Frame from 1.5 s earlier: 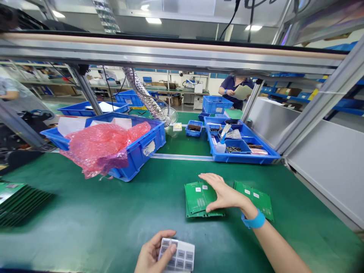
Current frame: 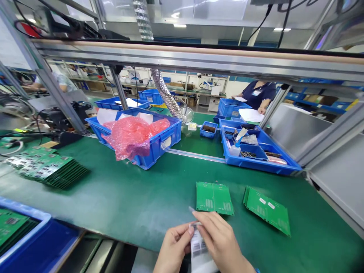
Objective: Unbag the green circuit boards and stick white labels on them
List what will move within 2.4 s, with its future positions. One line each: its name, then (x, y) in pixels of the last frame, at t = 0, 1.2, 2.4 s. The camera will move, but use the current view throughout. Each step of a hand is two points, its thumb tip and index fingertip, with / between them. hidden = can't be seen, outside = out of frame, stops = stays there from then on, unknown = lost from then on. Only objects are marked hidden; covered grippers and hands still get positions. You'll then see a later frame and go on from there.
white label backing sheet: (200, 250) (198, 241) (195, 239)
green circuit board: (214, 198) (214, 198) (244, 190)
left hand: (196, 227)/(201, 222) (190, 232)/(193, 222) (191, 234)/(189, 218)
right hand: (201, 228)/(193, 218) (210, 190)/(210, 183) (234, 205)/(236, 176)

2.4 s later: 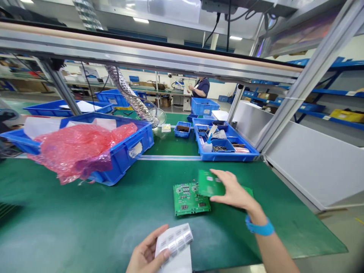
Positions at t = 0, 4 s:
left hand: (169, 246)/(168, 228) (176, 238)/(174, 242)
right hand: (210, 201)/(210, 173) (207, 211)/(202, 201)

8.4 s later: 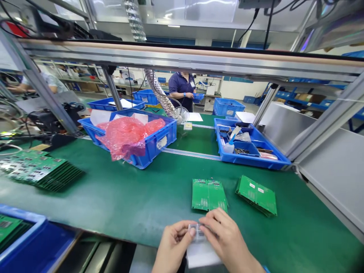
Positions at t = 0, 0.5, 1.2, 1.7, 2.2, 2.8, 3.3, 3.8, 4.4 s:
white label backing sheet: (200, 247) (197, 248) (195, 237) (195, 240) (196, 242) (193, 239) (186, 245) (185, 239) (188, 248)
green circuit board: (209, 195) (209, 195) (209, 195) (209, 195) (209, 195) (253, 187) (257, 192) stops
left hand: (196, 229)/(200, 224) (195, 227)/(198, 219) (190, 229)/(191, 218) (191, 231)/(192, 222) (191, 231)/(192, 222) (190, 232)/(191, 224) (184, 235)/(185, 225) (183, 225)/(180, 218) (188, 230)/(190, 230)
right hand: (204, 225)/(200, 224) (198, 226)/(191, 219) (207, 188)/(207, 183) (213, 184)/(212, 184) (213, 189)/(211, 183) (248, 194)/(250, 175) (200, 203)/(202, 196) (203, 180)/(201, 180) (192, 226)/(198, 234)

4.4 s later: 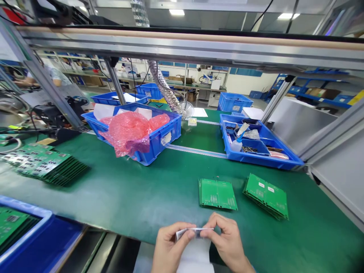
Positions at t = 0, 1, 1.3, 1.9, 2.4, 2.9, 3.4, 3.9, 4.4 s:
white label backing sheet: (195, 250) (202, 243) (204, 242) (195, 245) (192, 238) (193, 239) (193, 240) (198, 244) (208, 246)
green circuit board: (218, 193) (218, 193) (218, 193) (218, 193) (218, 193) (218, 193) (217, 192) (219, 196) (267, 192)
left hand: (195, 231)/(197, 231) (196, 219)/(198, 226) (198, 222)/(199, 215) (195, 221)/(196, 226) (192, 221)/(191, 227) (192, 221)/(191, 227) (193, 221)/(192, 227) (199, 225)/(198, 230) (205, 227)/(208, 225)
right hand: (199, 227)/(205, 235) (213, 222)/(214, 229) (215, 224)/(216, 229) (209, 227)/(206, 231) (212, 186)/(214, 188) (222, 182)/(221, 180) (216, 200)/(213, 175) (218, 215)/(213, 178) (227, 208)/(222, 199)

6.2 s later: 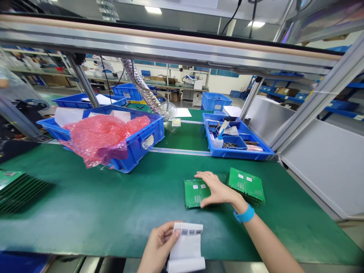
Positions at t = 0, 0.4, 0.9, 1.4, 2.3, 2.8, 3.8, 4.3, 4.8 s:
white label backing sheet: (186, 246) (189, 248) (186, 256) (186, 248) (186, 257) (180, 256) (177, 251) (178, 245) (179, 242)
green circuit board: (200, 193) (239, 177) (246, 184) stops
left hand: (182, 229)/(185, 224) (184, 232)/(186, 225) (182, 240)/(184, 234) (179, 231)/(182, 228) (182, 237)/(185, 236) (179, 230)/(181, 237) (178, 226)/(178, 237) stops
right hand: (200, 201)/(194, 180) (234, 188)/(232, 166) (194, 197)/(196, 193) (191, 181)/(188, 182) (193, 233)/(197, 244) (198, 242)/(196, 245) (196, 189)/(194, 182) (200, 181)/(198, 176) (205, 184)/(204, 185)

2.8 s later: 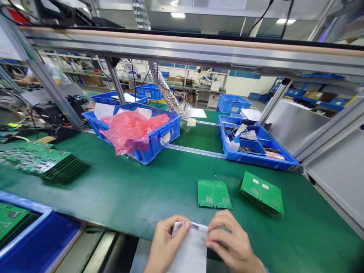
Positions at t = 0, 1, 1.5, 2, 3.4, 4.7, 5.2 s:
white label backing sheet: (191, 247) (186, 243) (187, 238) (188, 235) (189, 240) (145, 87) (163, 165)
small white labels: hidden hidden hidden hidden hidden (272, 164) (300, 180)
left hand: (192, 223)/(192, 230) (190, 220)/(188, 230) (190, 220)/(188, 231) (189, 220)/(188, 230) (184, 221)/(186, 216) (105, 55)/(79, 5) (168, 148)/(177, 130)
right hand: (210, 236)/(208, 239) (208, 188)/(207, 181) (213, 181)/(211, 176) (218, 185)/(216, 186) (193, 218)/(189, 220) (279, 183)/(283, 164) (304, 203)/(306, 184)

